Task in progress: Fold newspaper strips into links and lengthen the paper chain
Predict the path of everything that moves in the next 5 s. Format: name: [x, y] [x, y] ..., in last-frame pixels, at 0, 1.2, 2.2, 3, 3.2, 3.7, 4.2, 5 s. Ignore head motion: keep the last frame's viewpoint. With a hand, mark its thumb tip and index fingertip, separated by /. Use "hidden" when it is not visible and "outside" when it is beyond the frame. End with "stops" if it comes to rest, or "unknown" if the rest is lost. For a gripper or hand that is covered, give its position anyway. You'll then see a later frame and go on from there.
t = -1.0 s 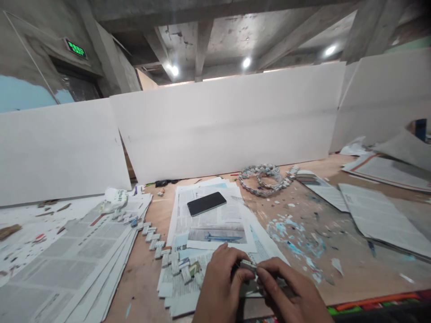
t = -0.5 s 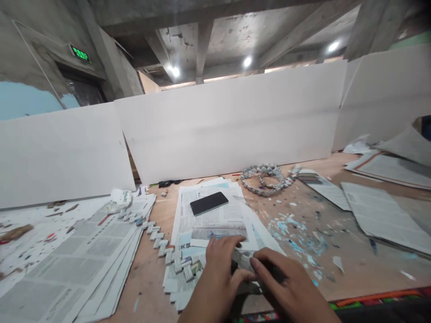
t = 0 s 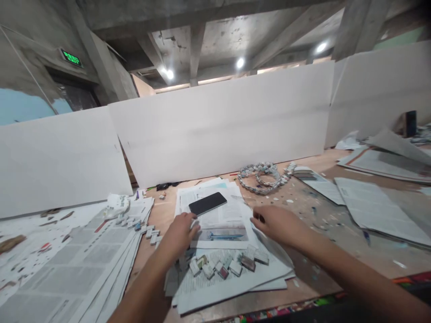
small newspaper sheet with airplane photo: [219, 223] [220, 216] [219, 211] [215, 201] [217, 198] [218, 198] [219, 202] [221, 213]
left hand: [198, 226]/[198, 220] [200, 209]/[198, 206] [207, 202]/[205, 199] [200, 196]/[199, 191] [200, 196]/[201, 191] [199, 195]/[202, 194] [196, 198]/[197, 198] [213, 204]/[211, 210]
right hand: [253, 218]/[256, 222] [236, 209]/[236, 198] [238, 205]/[239, 195] unknown

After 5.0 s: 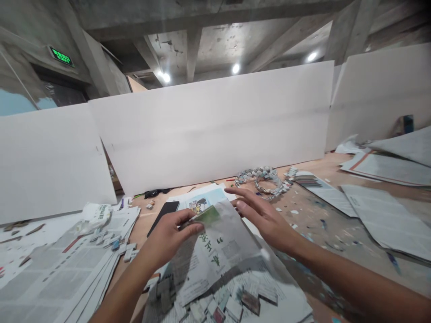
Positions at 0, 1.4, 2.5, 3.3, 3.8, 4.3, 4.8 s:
small newspaper sheet with airplane photo: [212, 249] [205, 257] [207, 257] [208, 250] [214, 247] [220, 221] [219, 234]
left hand: [204, 224]/[201, 231] [197, 216]/[191, 228] [199, 219]/[193, 228] [202, 232]/[207, 217] [198, 222]/[196, 234] [199, 219]/[203, 216] [199, 215]/[195, 219]
right hand: [237, 203]/[224, 193] [233, 217]/[239, 233] [231, 235]/[224, 232] [231, 223]/[229, 226] [233, 204]/[231, 211] [232, 213]/[227, 209] [244, 221]/[231, 229]

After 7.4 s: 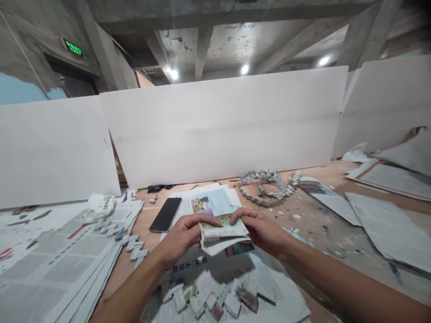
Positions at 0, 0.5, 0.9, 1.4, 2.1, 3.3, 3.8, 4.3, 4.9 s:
small newspaper sheet with airplane photo: [223, 230] [222, 235] [217, 231] [221, 229] [224, 228] [224, 234] [254, 238] hidden hidden
left hand: [210, 223]/[219, 224] [219, 232]/[212, 244] [225, 239]/[222, 242] [208, 219]/[218, 224] [219, 231]/[225, 229] [224, 237]/[220, 251] [206, 213]/[220, 220] [210, 219]/[214, 232] [227, 266]/[215, 221]

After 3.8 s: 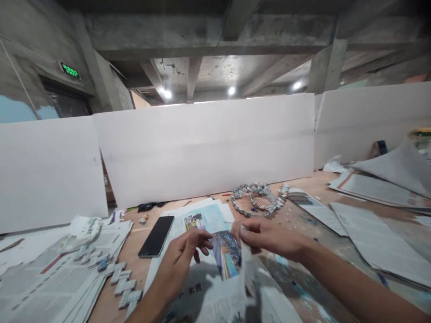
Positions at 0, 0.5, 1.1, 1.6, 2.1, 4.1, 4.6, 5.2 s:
large newspaper sheet with blue panel and photos: [209, 266] [209, 266] [209, 266] [209, 266] [210, 260] [223, 234] [220, 232] [220, 247]
left hand: [198, 234]/[213, 240] [203, 240]/[207, 254] [222, 293]/[209, 241] [220, 285]/[208, 243] [200, 259]/[190, 238] [198, 237]/[188, 219] [196, 243]/[203, 242] [188, 230]/[186, 226]
right hand: [242, 238]/[245, 254] outside [244, 234]/[241, 232] [240, 234]/[243, 243] [239, 228]/[243, 234] [244, 208]/[241, 207] [246, 201]/[237, 210] [241, 220]/[239, 223]

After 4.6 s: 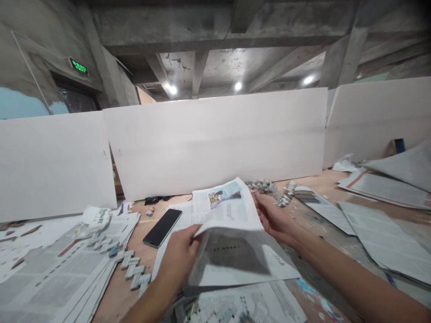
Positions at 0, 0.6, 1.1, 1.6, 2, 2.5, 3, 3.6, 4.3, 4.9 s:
large newspaper sheet with blue panel and photos: [229, 220] [225, 234] [222, 235] [211, 187] [217, 234] [212, 220] [200, 197] [229, 225] [200, 222] [180, 226]
left hand: [201, 234]/[208, 233] [194, 222]/[192, 219] [193, 218]/[194, 228] [173, 219]/[191, 192] [198, 250]/[216, 229] [191, 231]/[200, 224] [153, 187]/[161, 178] [179, 224]/[199, 199] [125, 164]/[134, 159] [89, 121]/[64, 109]
right hand: [251, 196]/[242, 205] [246, 215]/[244, 217] [245, 219]/[242, 222] [246, 209]/[239, 193] [236, 232]/[219, 230] [278, 205]/[270, 203] [256, 200]/[254, 183] [282, 203]/[252, 192] [267, 196]/[268, 178] [245, 176]/[232, 179]

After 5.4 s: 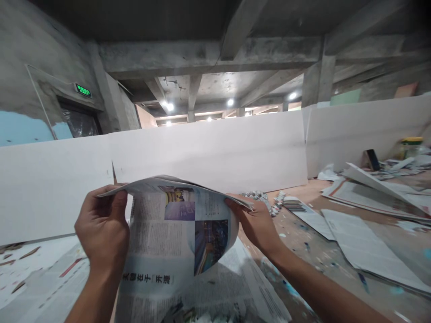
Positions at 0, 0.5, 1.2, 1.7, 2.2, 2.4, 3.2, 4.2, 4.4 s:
large newspaper sheet with blue panel and photos: [182, 242] [194, 230] [200, 266] outside outside outside outside outside outside
left hand: [129, 191]/[118, 188] [156, 204]/[151, 198] [158, 213]/[157, 222] [179, 299]/[194, 303] outside outside/[210, 322] [196, 312]/[204, 308] [169, 304]/[176, 274] [203, 301]/[209, 298]
right hand: [228, 200]/[218, 203] [236, 192]/[237, 205] [290, 272]/[287, 281] outside/[249, 297] outside [227, 320]/outside [235, 289]/[225, 284] [239, 282]/[236, 293] [236, 288]/[230, 300]

